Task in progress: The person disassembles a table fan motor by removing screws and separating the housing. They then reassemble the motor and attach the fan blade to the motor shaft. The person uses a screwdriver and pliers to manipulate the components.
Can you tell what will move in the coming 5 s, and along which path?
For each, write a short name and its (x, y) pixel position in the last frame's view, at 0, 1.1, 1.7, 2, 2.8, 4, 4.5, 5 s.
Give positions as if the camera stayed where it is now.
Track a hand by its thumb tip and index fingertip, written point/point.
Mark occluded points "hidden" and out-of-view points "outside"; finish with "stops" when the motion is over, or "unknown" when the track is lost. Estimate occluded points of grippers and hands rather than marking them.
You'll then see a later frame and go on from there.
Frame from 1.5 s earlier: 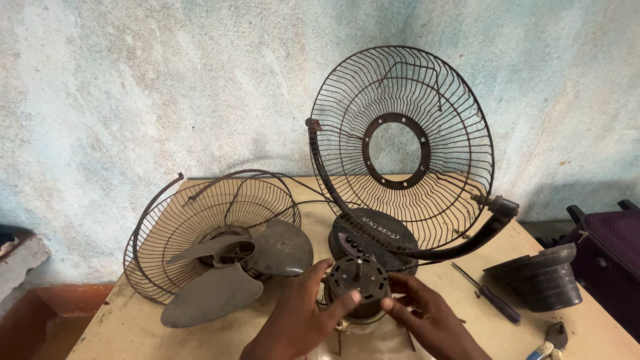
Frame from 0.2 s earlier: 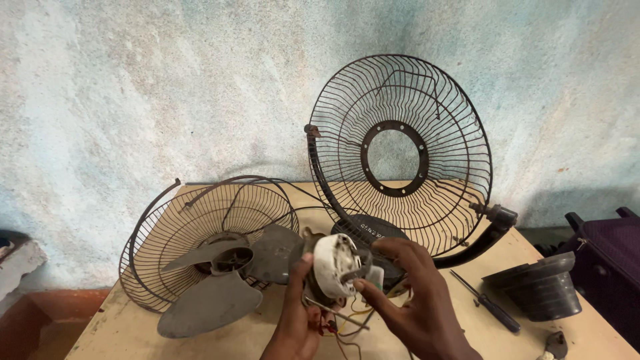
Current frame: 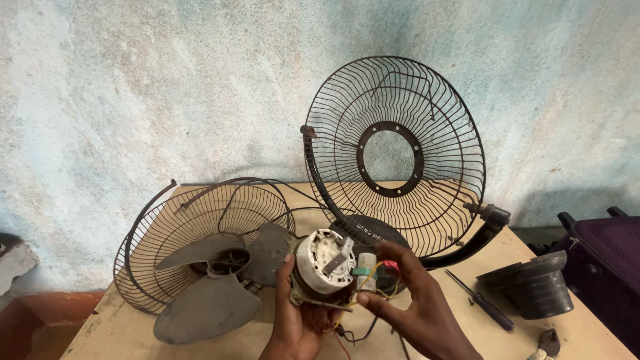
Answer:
fan motor with wires: (326, 268) (329, 280) (327, 279) (339, 282) (348, 281) (362, 273) (368, 252) (371, 206)
left hand: (285, 256)/(331, 251) (288, 277)/(335, 271) (288, 273)/(337, 269) (301, 270)/(349, 281) (303, 298)/(306, 306) (317, 297)/(330, 289) (331, 226)/(357, 257) (353, 180)/(375, 202)
right hand: (359, 298)/(380, 244) (368, 257)/(374, 243) (361, 270)/(347, 244) (345, 332)/(343, 244) (335, 311)/(345, 261) (352, 307)/(370, 245) (368, 280)/(377, 206) (392, 251)/(366, 157)

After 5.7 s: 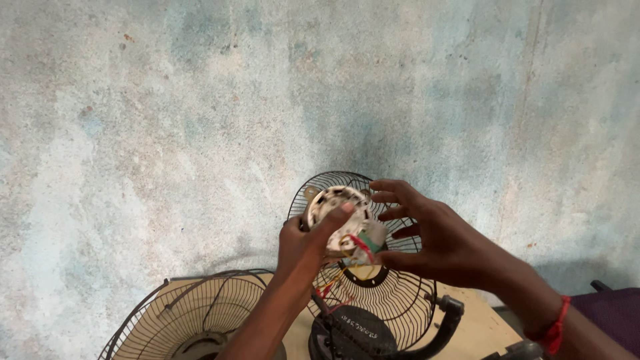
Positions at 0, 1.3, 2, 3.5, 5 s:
fan motor with wires: (338, 218) (462, 151) (467, 190) (444, 247) (356, 257)
black fan stand with rear grille: (360, 282) (360, 282) (352, 270) (333, 268) (344, 274)
left hand: (347, 208)/(340, 218) (417, 148)/(379, 141) (381, 225)/(349, 191) (316, 281)/(323, 284) (347, 274)/(329, 254)
right hand: (377, 259)/(371, 189) (470, 171)/(479, 125) (487, 203)/(485, 172) (453, 264)/(460, 220) (378, 275)/(369, 241)

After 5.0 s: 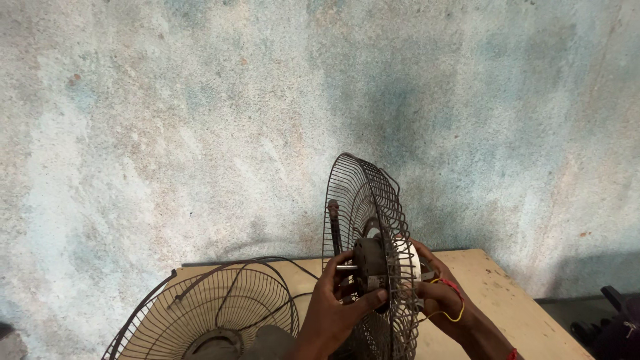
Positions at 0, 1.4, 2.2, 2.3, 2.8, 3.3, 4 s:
grey three-blade fan propeller: (262, 345) (262, 345) (262, 345) (262, 345) (262, 345) outside (230, 342)
left hand: (380, 291)/(354, 256) (378, 287)/(356, 256) (377, 290)/(354, 255) (379, 291)/(351, 254) (231, 335)/(212, 343) outside (216, 342)/outside
right hand: (416, 286)/(402, 239) (436, 294)/(428, 261) (404, 283)/(393, 253) (405, 282)/(394, 253) (406, 275)/(411, 247) (412, 275)/(407, 247) (404, 278)/(404, 263)

